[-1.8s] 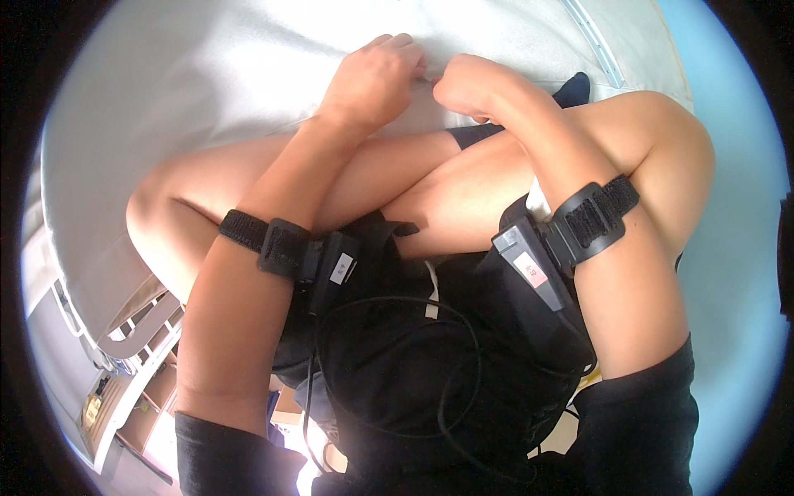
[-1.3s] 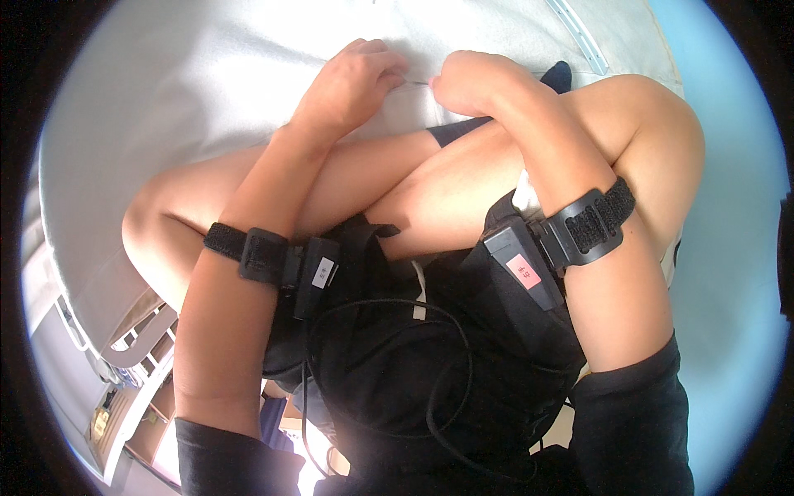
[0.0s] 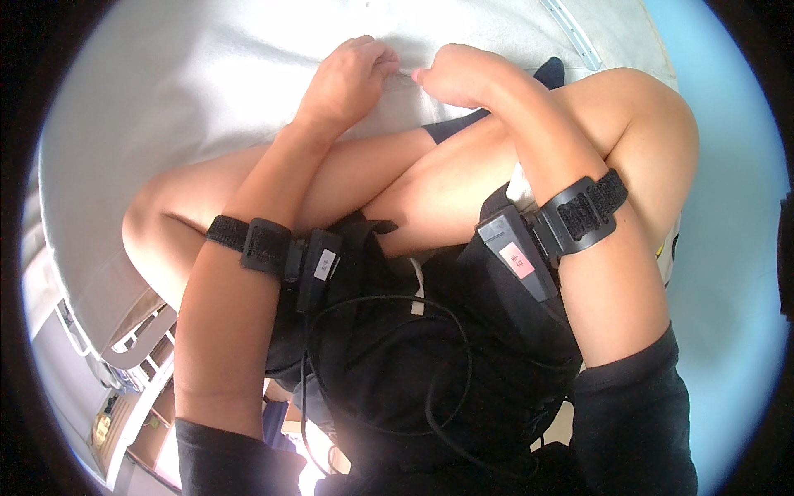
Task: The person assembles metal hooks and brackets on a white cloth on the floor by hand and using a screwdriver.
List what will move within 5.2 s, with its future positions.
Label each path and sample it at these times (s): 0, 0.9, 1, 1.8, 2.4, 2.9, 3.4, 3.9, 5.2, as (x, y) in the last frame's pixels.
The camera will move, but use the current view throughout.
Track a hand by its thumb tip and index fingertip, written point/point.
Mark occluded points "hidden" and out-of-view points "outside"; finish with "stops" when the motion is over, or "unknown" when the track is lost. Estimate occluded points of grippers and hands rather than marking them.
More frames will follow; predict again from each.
small screwdriver with yellow and black handle: (414, 76) (406, 71) (415, 55) (453, 26) (454, 27) (449, 23) (439, 14) outside hidden
left hand: (389, 63)/(387, 58) (373, 55)/(373, 50) (355, 43)/(355, 38) (333, 92)/(338, 61) (355, 106)/(343, 99) (290, 16)/outside (325, 76)/(328, 51) outside (389, 109)/(381, 90)
right hand: (407, 78)/(448, 91) (408, 72)/(434, 79) (415, 54)/(437, 59) (474, 33)/(497, 52) (468, 27)/(498, 54) (480, 38)/(503, 69) (471, 28)/(489, 56) (492, 11)/(491, 31) unknown

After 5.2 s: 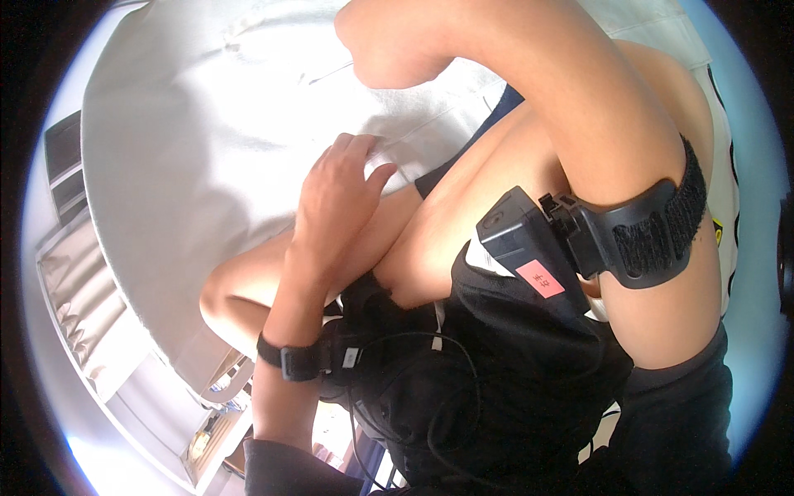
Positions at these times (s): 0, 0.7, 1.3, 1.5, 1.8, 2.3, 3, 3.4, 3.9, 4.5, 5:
small screwdriver with yellow and black handle: hidden hidden hidden hidden hidden hidden (384, 136) (382, 154) (395, 149) (371, 157) (335, 171)
left hand: (387, 165)/(376, 150) (386, 156)/(379, 151) (362, 181)/(358, 170) (361, 170)/(357, 161) (353, 192)/(350, 189) (368, 154)/(350, 168) (355, 169)/(348, 179) (356, 167)/(340, 179) (365, 169)/(354, 184) (369, 165)/(356, 183) (371, 162)/(351, 192)

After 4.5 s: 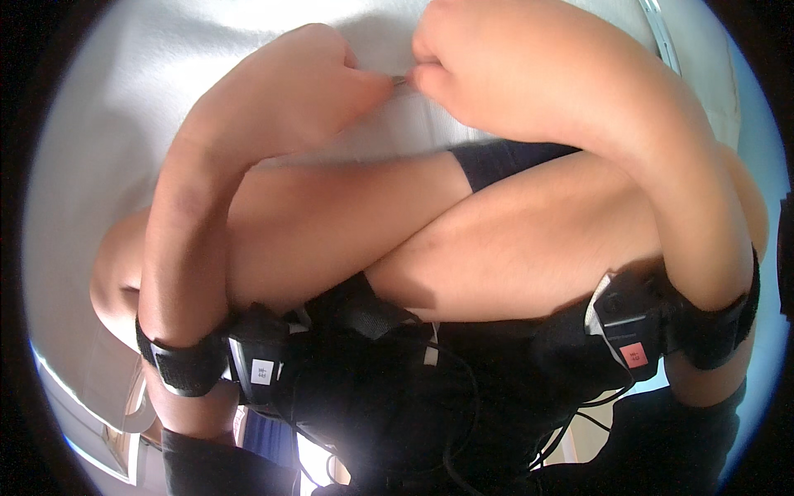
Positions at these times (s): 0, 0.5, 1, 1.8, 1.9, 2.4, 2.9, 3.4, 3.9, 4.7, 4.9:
small screwdriver with yellow and black handle: (411, 79) (403, 99) (414, 93) (424, 88) (415, 91) (430, 86) (449, 104) (459, 87) (487, 101) (506, 116) (486, 109)
left hand: (373, 86)/(332, 107) (375, 81)/(322, 119) (381, 91)/(343, 75) (359, 94)/(377, 79) (349, 99)/(363, 85) (292, 78)/(334, 60) (376, 122)/(380, 137) (371, 101)/(385, 114) (381, 111)/(419, 105) (420, 133)/(443, 135) (406, 132)/(425, 124)
right hand: (493, 132)/(489, 138) (562, 30)/(531, 76) (491, 129)/(437, 111) (464, 78)/(507, 107) (450, 89)/(490, 105) (441, 91)/(488, 105) (448, 111)/(494, 124) (430, 98)/(477, 104) (447, 121)/(491, 122) (466, 145)/(518, 139) (444, 130)/(489, 130)

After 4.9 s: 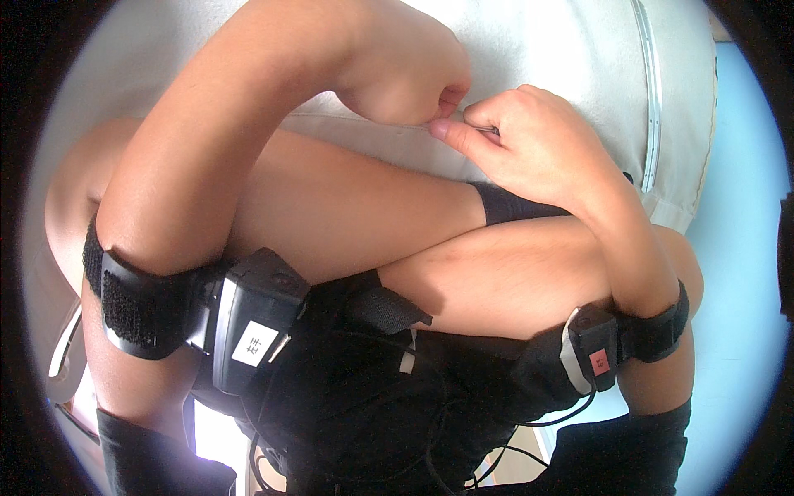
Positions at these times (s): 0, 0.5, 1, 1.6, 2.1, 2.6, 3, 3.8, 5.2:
small screwdriver with yellow and black handle: (488, 130) (476, 127) (484, 126) (492, 138) (518, 113) (476, 130) (469, 127) (502, 132) (501, 131)
left hand: (426, 120)/(439, 122) (409, 110)/(409, 113) (417, 97)/(413, 96) (417, 103)/(415, 103) (410, 95)/(404, 93) (427, 87)/(420, 89) (430, 90)/(417, 94) (442, 108)/(424, 113) (446, 97)/(448, 103)
right hand: (443, 138)/(480, 151) (436, 130)/(471, 145) (438, 152)/(498, 153) (450, 151)/(507, 160) (476, 128)/(537, 145) (474, 135)/(507, 164) (474, 131)/(497, 159) (459, 145)/(499, 157) (441, 132)/(470, 142)

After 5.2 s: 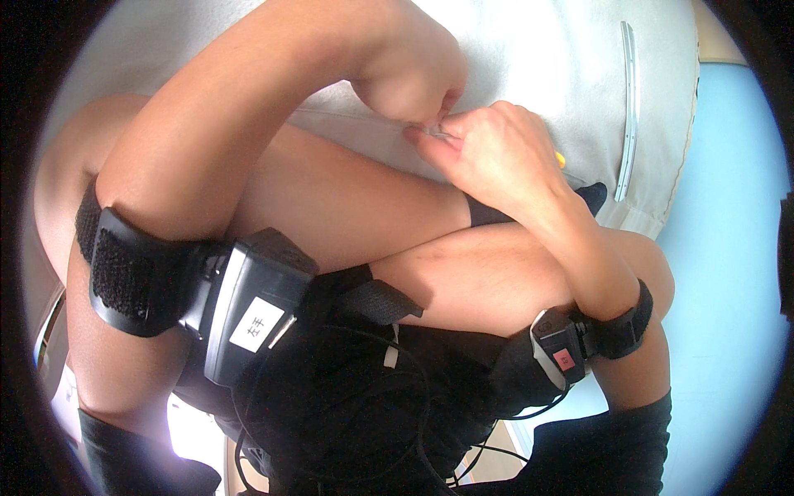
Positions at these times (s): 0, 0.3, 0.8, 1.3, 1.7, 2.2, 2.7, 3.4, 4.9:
small screwdriver with yellow and black handle: (478, 143) (477, 138) (452, 128) (440, 124) (461, 137) (458, 120) (526, 149) (507, 141) (642, 117)
left hand: (425, 114)/(427, 117) (417, 115)/(410, 116) (428, 115)/(421, 118) (420, 101)/(399, 101) (379, 98)/(359, 107) (404, 106)/(417, 122) (426, 109)/(434, 113) (464, 108)/(449, 111) (734, 130)/(731, 150)
right hand: (420, 143)/(447, 152) (434, 152)/(483, 163) (424, 146)/(457, 155) (443, 134)/(449, 151) (432, 135)/(439, 145) (442, 119)/(442, 125) (509, 154)/(518, 166) (498, 138)/(517, 165) (643, 115)/(641, 137)

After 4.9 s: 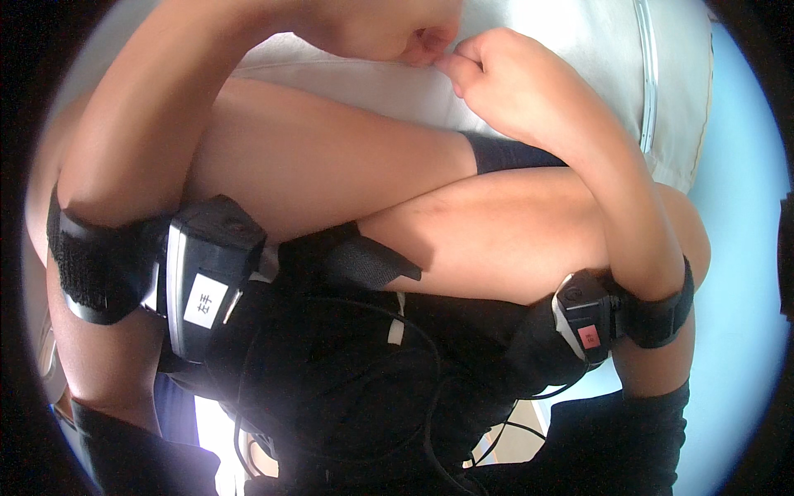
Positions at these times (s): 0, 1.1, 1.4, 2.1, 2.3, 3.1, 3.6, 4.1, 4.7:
small screwdriver with yellow and black handle: (462, 66) (271, 131) (262, 132) (270, 132) (269, 130) (258, 132) (270, 131) (267, 118) (260, 124)
left hand: (442, 20)/(486, 60) (223, 129)/(228, 128) (208, 140)/(224, 138) (210, 137)/(219, 136) (212, 136)/(221, 135) (206, 144)/(219, 133) (194, 147)/(207, 142) (196, 144)/(206, 138) (189, 122)/(209, 114)
right hand: (449, 64)/(475, 91) (260, 136)/(291, 149) (248, 138)/(275, 141) (236, 142)/(280, 146) (236, 137)/(275, 138) (252, 137)/(272, 136) (257, 132)/(275, 139) (257, 123)/(275, 131) (246, 129)/(273, 133)

